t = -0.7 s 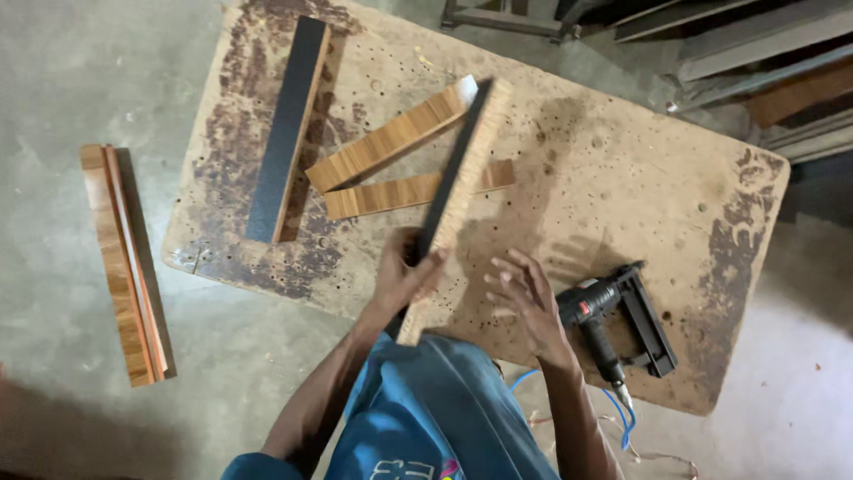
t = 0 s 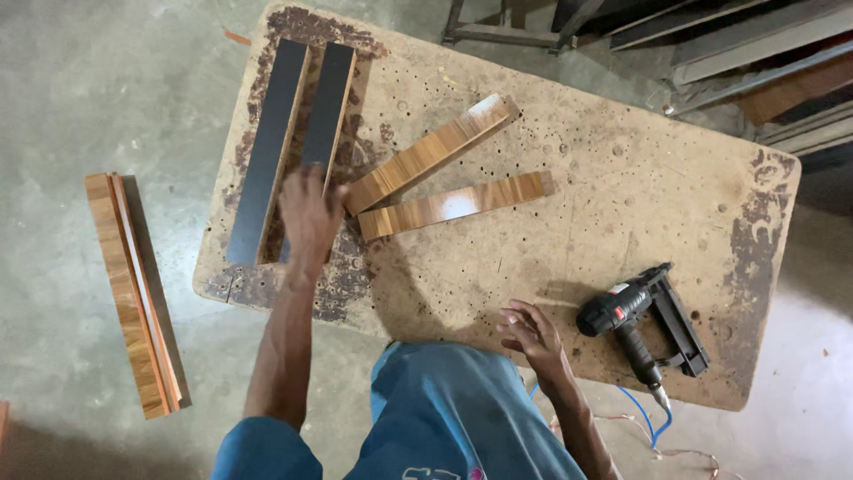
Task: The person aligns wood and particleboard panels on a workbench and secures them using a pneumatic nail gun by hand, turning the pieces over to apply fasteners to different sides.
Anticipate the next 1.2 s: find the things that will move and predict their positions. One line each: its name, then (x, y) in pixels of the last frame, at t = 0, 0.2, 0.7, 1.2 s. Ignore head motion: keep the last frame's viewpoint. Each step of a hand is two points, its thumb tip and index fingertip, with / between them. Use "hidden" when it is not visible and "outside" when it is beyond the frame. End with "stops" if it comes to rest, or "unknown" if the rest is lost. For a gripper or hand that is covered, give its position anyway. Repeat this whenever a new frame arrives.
woodgrain particleboard panel assembly: (431, 153) (433, 152) (537, 221) (619, 263)
left hand: (344, 188)/(313, 166) (408, 189)/(389, 154) (482, 266)/(473, 249) (524, 310)/(517, 284)
right hand: (510, 316)/(506, 303) (507, 320)/(505, 301) (533, 316)/(539, 283) (538, 296)/(551, 259)

